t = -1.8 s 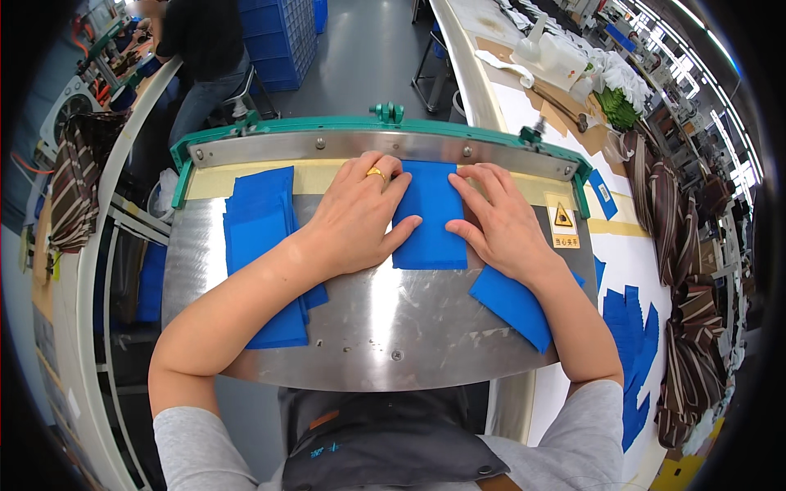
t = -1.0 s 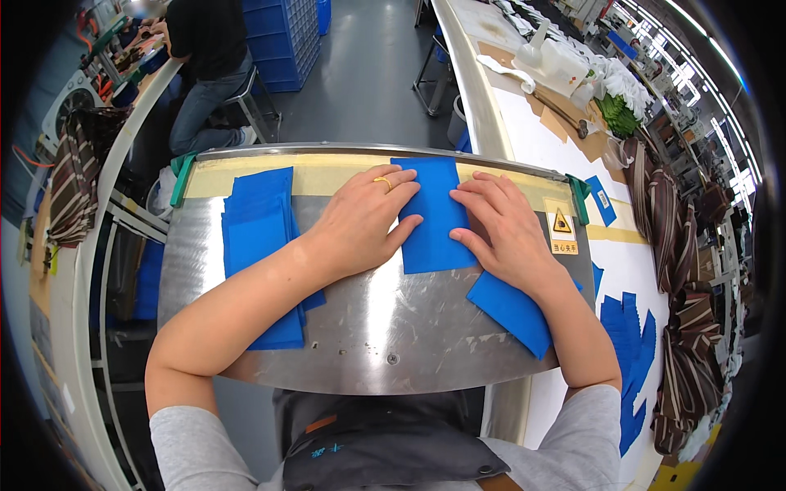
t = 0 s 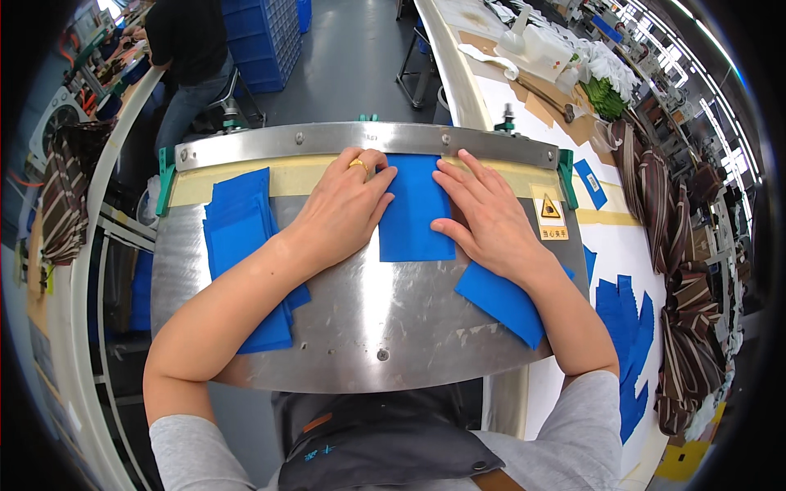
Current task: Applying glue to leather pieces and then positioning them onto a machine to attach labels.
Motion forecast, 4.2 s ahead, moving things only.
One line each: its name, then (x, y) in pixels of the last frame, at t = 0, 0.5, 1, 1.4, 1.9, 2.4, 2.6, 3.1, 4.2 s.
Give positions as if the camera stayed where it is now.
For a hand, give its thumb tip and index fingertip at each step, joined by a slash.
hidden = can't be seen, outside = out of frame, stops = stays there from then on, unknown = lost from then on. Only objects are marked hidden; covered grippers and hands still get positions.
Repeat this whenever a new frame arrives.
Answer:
blue rectangular leather piece: (416, 209) (425, 210) (439, 180) (422, 179) (422, 177) (417, 179) (431, 195) (497, 290) (497, 290)
blue leather piece with white label: (242, 254) (242, 254) (242, 254) (242, 254) (242, 254) (242, 254) (242, 254) (259, 291) (418, 203)
left hand: (383, 197)/(390, 173) (387, 218)/(373, 189) (390, 210)/(385, 168) (393, 217)/(384, 170) (393, 214)/(382, 167) (388, 208)/(380, 170) (338, 175)/(311, 161) (282, 253)/(254, 265) (377, 132)/(346, 160)
right hand: (433, 226)/(441, 175) (445, 227)/(449, 200) (465, 202)/(470, 178) (461, 206)/(466, 174) (456, 210)/(466, 170) (456, 211)/(460, 199) (491, 213)/(494, 206) (366, 339)/(345, 304) (314, 393)/(308, 351)

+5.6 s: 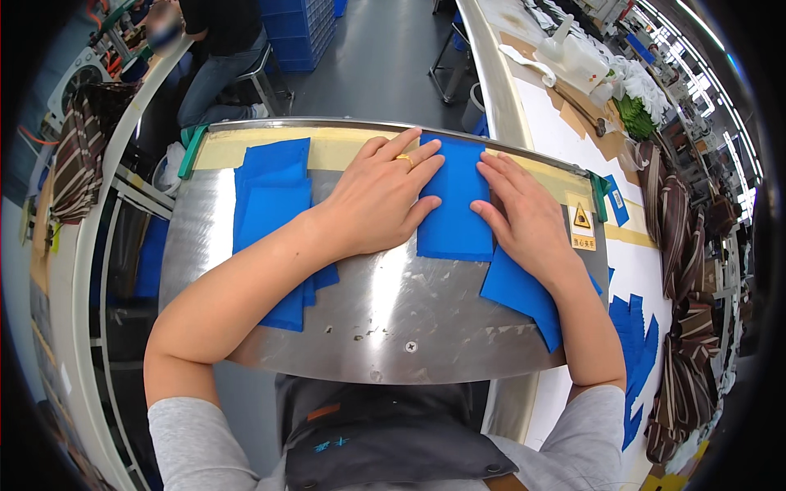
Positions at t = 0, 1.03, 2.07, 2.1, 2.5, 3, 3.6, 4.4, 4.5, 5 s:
blue leather piece with white label: (454, 199) (455, 197) (454, 204) (450, 206) (446, 192) (452, 194) (452, 195) (464, 183) (471, 179) (458, 168)
left hand: (430, 199)/(435, 159) (427, 209)/(424, 157) (434, 214)/(432, 167) (435, 214)/(434, 168) (419, 217)/(444, 217) (433, 206)/(429, 159) (431, 210)/(427, 160) (441, 205)/(431, 154) (437, 206)/(430, 156) (422, 197)/(410, 143)
right hand: (475, 206)/(485, 169) (475, 201)/(481, 162) (470, 207)/(478, 175) (470, 208)/(477, 177) (465, 217)/(459, 180) (473, 208)/(479, 170) (468, 210)/(477, 169) (491, 198)/(498, 176) (500, 190)/(506, 169) (483, 203)/(491, 167)

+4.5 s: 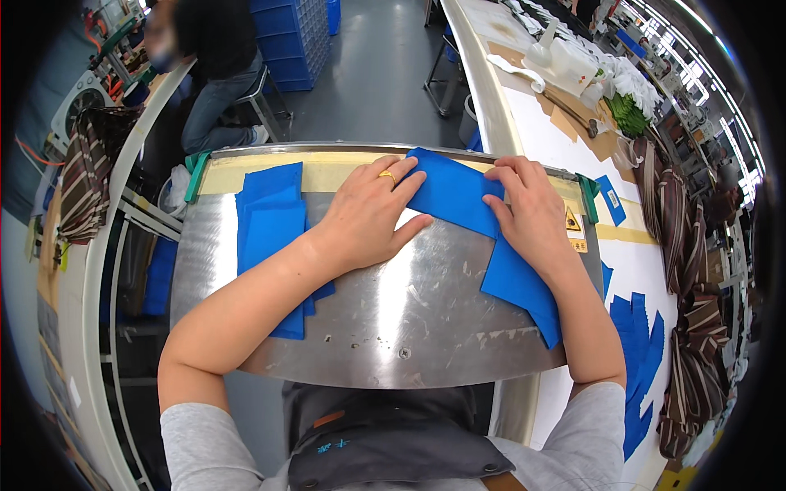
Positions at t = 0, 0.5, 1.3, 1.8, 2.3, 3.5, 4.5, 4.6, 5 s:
blue leather piece with white label: (454, 193) (443, 183) (440, 181) (435, 187) (445, 182) (396, 290) (400, 285) stops
left hand: (426, 220)/(417, 173) (412, 212)/(398, 162) (407, 212)/(392, 164) (406, 228)/(392, 173) (421, 173)/(428, 175) (419, 359)/(411, 351) (413, 341)/(425, 333) stops
right hand: (487, 201)/(491, 180) (471, 215)/(477, 179) (464, 216)/(484, 172) (466, 218)/(483, 177) (494, 185)/(491, 183) (435, 284)/(426, 278) (438, 357)/(443, 349) (440, 352)/(449, 347) (436, 350)/(449, 344)

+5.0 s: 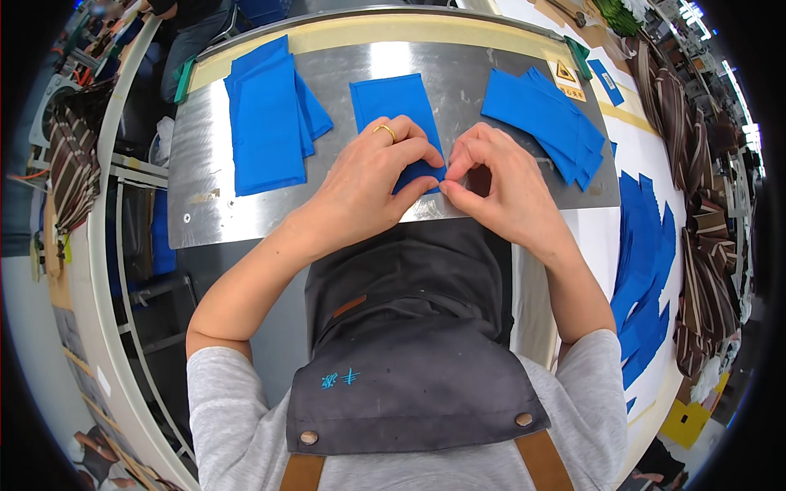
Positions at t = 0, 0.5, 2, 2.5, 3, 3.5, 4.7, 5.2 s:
blue leather piece with white label: (397, 118) (401, 119) (400, 117) (402, 117) (400, 119) (405, 133) (390, 152) (455, 225)
left hand: (424, 186)/(431, 165) (426, 183)/(431, 165) (435, 182)/(447, 164) (442, 190)/(449, 165) (434, 187)/(446, 166) (409, 213)/(447, 202) (402, 221)/(411, 207) (416, 178)/(420, 149)
right hand: (450, 187)/(462, 180) (476, 178)/(471, 162) (468, 199)/(472, 194) (470, 197)/(479, 194) (465, 191)/(477, 179) (460, 186)/(474, 170) (465, 212)/(460, 172) (464, 189)/(458, 180)

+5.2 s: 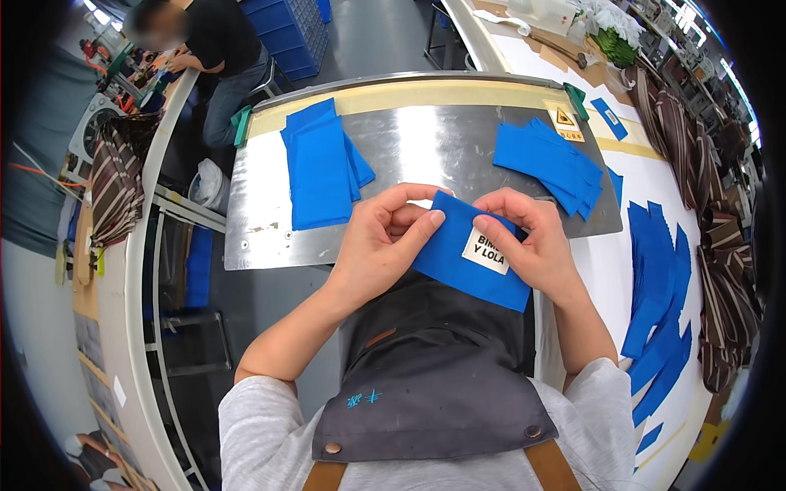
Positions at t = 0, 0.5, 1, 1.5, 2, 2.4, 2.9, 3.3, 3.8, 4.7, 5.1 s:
blue leather piece with white label: (473, 252) (461, 269) (459, 262) (465, 276) (462, 281) (458, 292) (471, 270) (470, 263) (463, 272) (451, 289) (454, 292)
left hand: (440, 215)/(443, 193) (436, 217)/(445, 222) (442, 277)/(448, 264) (455, 283)/(456, 278) (449, 287)/(447, 280) (460, 280)/(454, 257) (459, 277)/(463, 265) (456, 278)/(457, 273) (460, 282)/(460, 274) (462, 271)/(458, 269) (446, 253)/(463, 267)
right hand: (479, 223)/(474, 217) (463, 240)/(464, 234) (470, 252)/(473, 247) (464, 274)/(472, 266) (463, 281)/(470, 274) (470, 282)/(474, 275) (475, 275)/(476, 264) (470, 278)/(472, 267) (473, 277)/(476, 270) (469, 278)/(477, 256) (474, 269)/(478, 247)

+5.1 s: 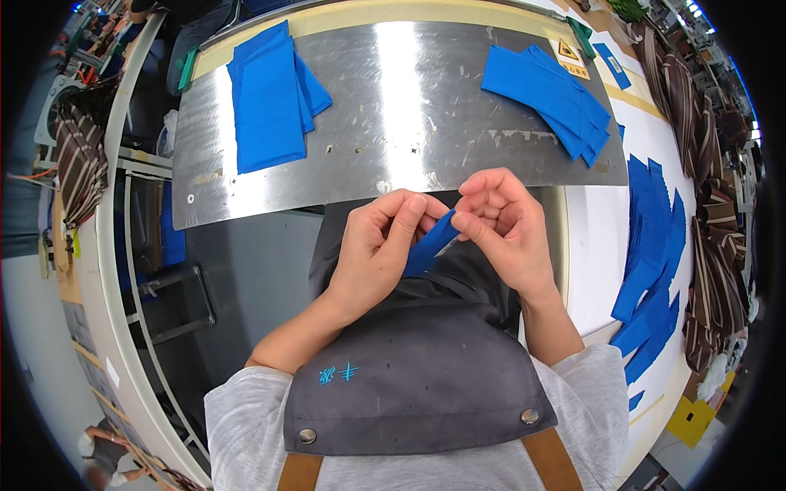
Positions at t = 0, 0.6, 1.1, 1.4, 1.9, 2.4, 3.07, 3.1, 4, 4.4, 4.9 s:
blue leather piece with white label: (431, 243) (440, 250) (444, 249) (440, 259) (440, 278) (451, 242) (438, 266) (437, 267) (445, 257) (440, 260) (440, 263)
left hand: (420, 196)/(441, 213) (439, 240)/(432, 232) (438, 231)/(445, 230) (444, 231)/(450, 233) (442, 257)/(447, 257) (443, 247)/(441, 233) (437, 246)/(433, 240) (437, 246)/(434, 239) (438, 241)/(433, 245) (435, 235)/(440, 250) (429, 228)/(435, 245)
right hand: (455, 216)/(461, 189) (448, 224)/(443, 216) (458, 232)/(466, 196) (451, 245)/(458, 203) (449, 263)/(455, 224) (458, 243)/(462, 234) (450, 242)/(447, 228) (452, 237)/(447, 224) (456, 217)/(451, 234) (460, 215)/(451, 232) (452, 245)/(445, 242)

